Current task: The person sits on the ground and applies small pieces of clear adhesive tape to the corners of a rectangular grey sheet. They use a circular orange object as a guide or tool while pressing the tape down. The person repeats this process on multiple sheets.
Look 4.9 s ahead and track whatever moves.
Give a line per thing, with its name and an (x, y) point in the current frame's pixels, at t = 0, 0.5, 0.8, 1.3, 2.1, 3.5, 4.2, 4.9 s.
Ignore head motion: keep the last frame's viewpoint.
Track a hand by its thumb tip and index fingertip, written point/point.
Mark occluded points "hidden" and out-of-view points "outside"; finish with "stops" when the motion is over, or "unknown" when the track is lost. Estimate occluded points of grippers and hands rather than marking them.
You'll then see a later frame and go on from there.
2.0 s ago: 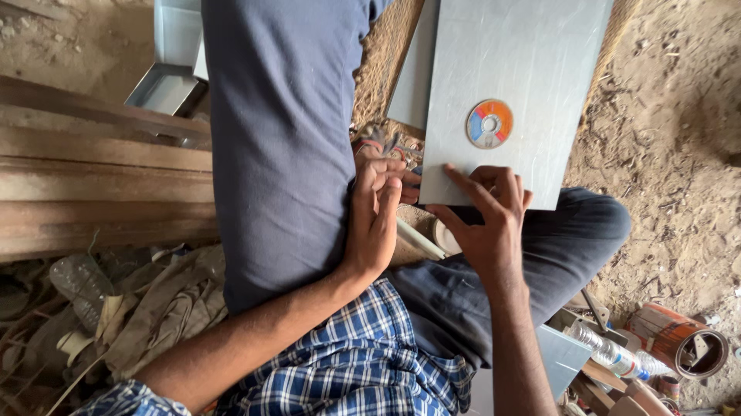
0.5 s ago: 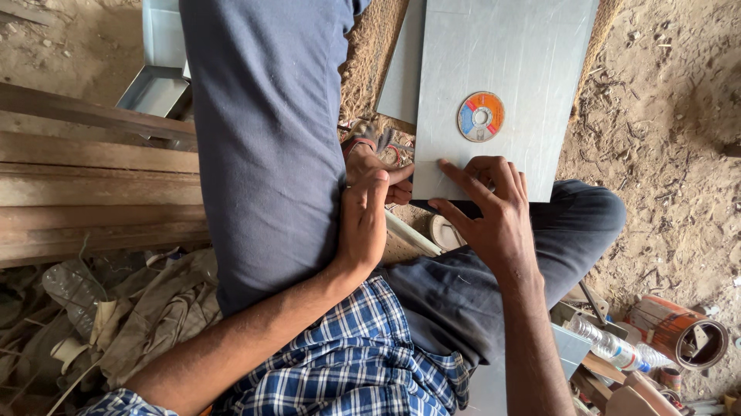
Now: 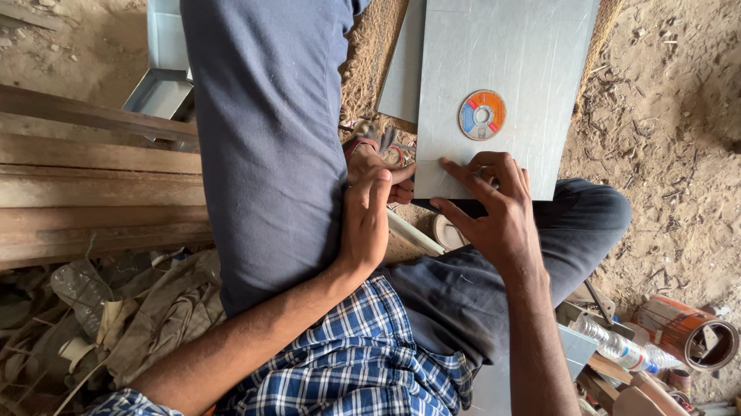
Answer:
grey rectangular metal sheet with scribed corners: (501, 86) (501, 86) (501, 86) (497, 90) (497, 84) (496, 83) (497, 85) (489, 77)
small orange and blue cutting disc: (482, 114) (482, 114) (482, 114) (482, 114) (508, 174) (469, 219) (475, 166) (466, 186)
left hand: (384, 172)/(414, 166) (389, 173)/(417, 165) (390, 182)/(413, 175) (433, 183)/(419, 193) (431, 175)/(431, 182) (437, 175)/(430, 185) (436, 180)/(439, 185) (435, 176)/(436, 178)
right hand: (432, 209)/(443, 162) (431, 210)/(447, 161) (433, 211)/(448, 165) (437, 220)/(455, 169) (493, 175)/(505, 160) (461, 215)/(469, 211) (468, 163)/(469, 172) (458, 180)/(464, 193)

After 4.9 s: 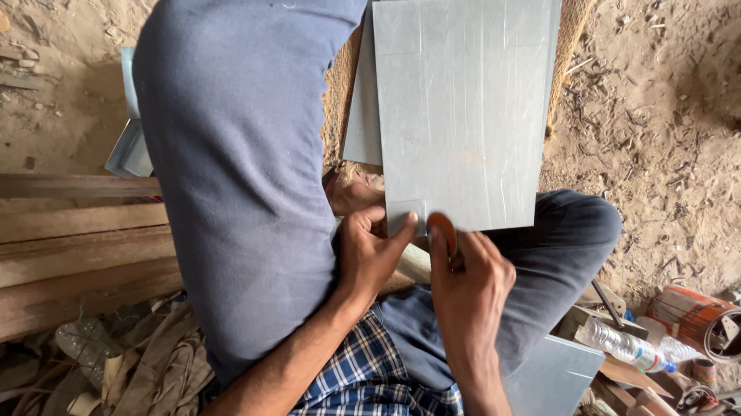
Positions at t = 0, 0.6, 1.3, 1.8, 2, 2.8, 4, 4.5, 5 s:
grey rectangular metal sheet with scribed corners: (462, 113) (476, 118) (469, 113) (466, 118) (464, 120) (464, 121) (464, 119) (473, 130) (468, 125)
small orange and blue cutting disc: (442, 236) (453, 241) (447, 208) (449, 224) (447, 228) (447, 244) (485, 219) (466, 224) (416, 192)
small square metal template: (405, 217) (413, 218) (411, 215) (410, 221) (408, 224) (411, 221) (393, 211) (387, 208) (384, 205)
left hand: (416, 216)/(418, 216) (421, 215)/(412, 214) (417, 220)/(420, 217) (420, 219)/(424, 217) (420, 220)/(422, 219) (416, 215)/(397, 199) (397, 215)/(374, 199) (393, 206)/(369, 183) (392, 206)/(347, 169)
right hand: (436, 226)/(444, 237) (447, 229)/(454, 244) (443, 203)/(456, 235) (442, 215)/(452, 232) (446, 219)/(453, 232) (442, 234)/(450, 245) (480, 213)/(475, 206) (461, 225)/(469, 204) (422, 198)/(419, 190)

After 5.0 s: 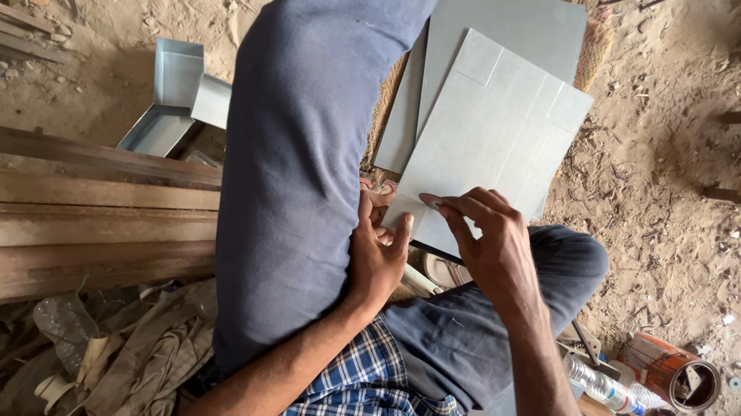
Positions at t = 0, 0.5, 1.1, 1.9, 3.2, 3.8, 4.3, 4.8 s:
grey rectangular metal sheet with scribed corners: (489, 148) (489, 148) (491, 148) (494, 148) (512, 162) (484, 189) (481, 183) (509, 167)
small orange and blue cutting disc: (438, 203) (411, 198) (437, 204) (425, 203) (448, 291) (436, 306) (422, 273) (459, 246)
small square metal template: (402, 215) (401, 215) (404, 216) (405, 216) (430, 281) (417, 295) (398, 262) (427, 243)
left hand: (410, 216)/(369, 178) (408, 218)/(388, 196) (408, 219)/(377, 188) (409, 219)/(388, 195) (444, 289)/(447, 287) (432, 303)/(431, 282) (416, 275)/(401, 250) (452, 246)/(447, 240)
right hand: (443, 210)/(440, 202) (417, 212)/(417, 198) (422, 207)/(421, 196) (424, 214)/(423, 200) (504, 284)/(534, 260) (533, 286)/(532, 270) (596, 225)/(602, 207) (627, 256)/(627, 245)

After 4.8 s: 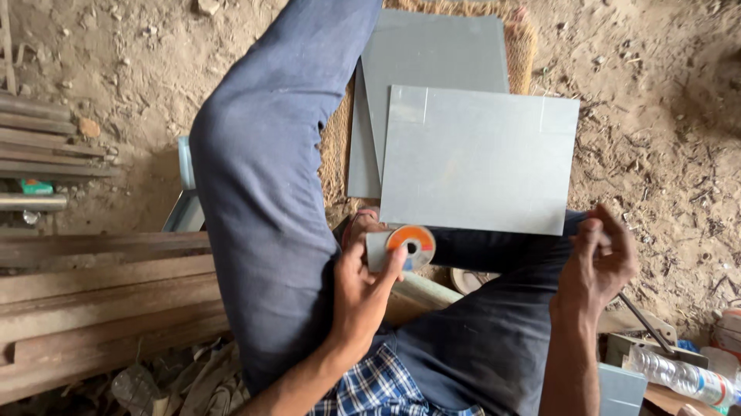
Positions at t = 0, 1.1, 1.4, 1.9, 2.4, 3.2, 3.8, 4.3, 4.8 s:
grey rectangular metal sheet with scribed corners: (479, 161) (479, 161) (479, 161) (469, 162) (470, 161) (461, 163) stops
small orange and blue cutting disc: (411, 247) (472, 117) (480, 95) (486, 161) (451, 183) (456, 190) (441, 190) stops
small square metal template: (382, 251) (357, 232) (350, 240) (362, 233) (357, 222) (386, 226) (388, 231) stops
left hand: (402, 248)/(402, 245) (342, 231)/(353, 214) (338, 234)/(355, 228) (348, 234)/(344, 220) (350, 228)/(363, 224) (391, 239)/(374, 216) (380, 236)/(370, 225) (379, 233)/(373, 231) (379, 229)/(373, 226)
right hand: (593, 220)/(595, 209) (492, 113)/(497, 105) (500, 97)/(509, 93) (508, 163)/(512, 157) (467, 183)/(471, 173) (474, 186)/(471, 180) (463, 183)/(460, 173) (456, 185)/(456, 171) (461, 178)/(463, 176)

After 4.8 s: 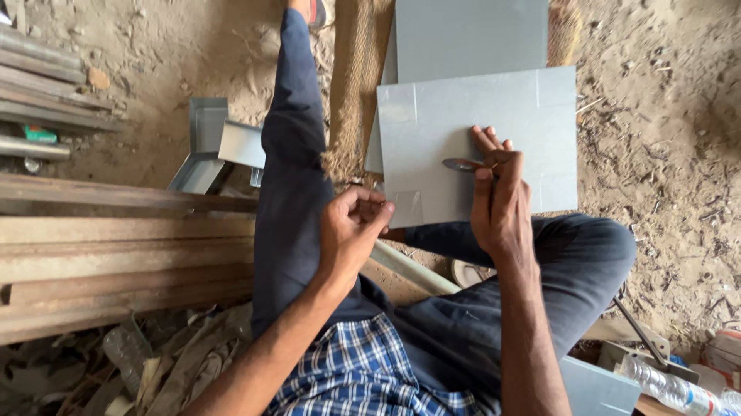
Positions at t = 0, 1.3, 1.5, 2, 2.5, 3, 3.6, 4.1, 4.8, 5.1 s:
small orange and blue cutting disc: (465, 165) (464, 164) (464, 164) (462, 162) (449, 180) (436, 195) (428, 191) (418, 262) (425, 187) (425, 201)
left hand: (393, 205)/(387, 201) (382, 195)/(385, 199) (381, 197)/(384, 201) (399, 201)/(394, 215) (403, 212)/(390, 227) (401, 208)/(387, 229) (401, 211)/(385, 229) (403, 208)/(383, 232) (405, 205)/(404, 220) (405, 205)/(409, 213)
right hand: (487, 159)/(488, 158) (484, 161)/(486, 155) (482, 160)/(483, 155) (479, 162)/(481, 154) (446, 187)/(462, 182) (435, 192)/(444, 181) (424, 181)/(430, 182) (415, 241)/(427, 248) (423, 176)/(428, 182) (425, 198)/(437, 205)

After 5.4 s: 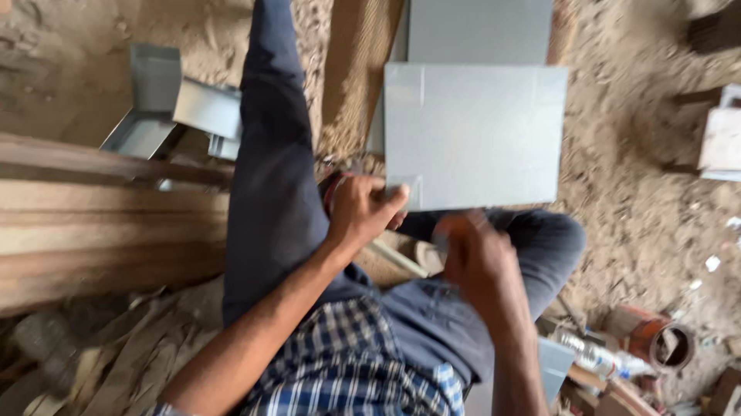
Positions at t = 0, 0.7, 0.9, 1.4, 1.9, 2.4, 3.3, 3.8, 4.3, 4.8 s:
grey rectangular metal sheet with scribed corners: (475, 136) (473, 128) (474, 135) (470, 134) (473, 133) (456, 147) (445, 154) (445, 159) (446, 168) (446, 166)
small orange and blue cutting disc: (442, 239) (426, 166) (426, 191) (447, 172) (424, 193) (436, 181) (396, 151) (356, 139) (366, 148) (350, 133)
small square metal template: (404, 193) (400, 188) (403, 193) (402, 190) (402, 191) (370, 179) (360, 165) (355, 165) stops
left hand: (408, 186)/(397, 206) (402, 185)/(403, 196) (405, 185)/(403, 201) (406, 185)/(401, 203) (405, 193)/(402, 210) (375, 173)/(370, 190) (362, 164)/(353, 155) stops
right hand: (450, 217)/(443, 221) (426, 160)/(431, 167) (428, 186)/(437, 195) (453, 165)/(456, 158) (421, 202)/(431, 199) (434, 182)/(455, 144) (400, 158)/(394, 145) (363, 145)/(363, 139) (367, 148)/(367, 142) (360, 147)/(360, 141)

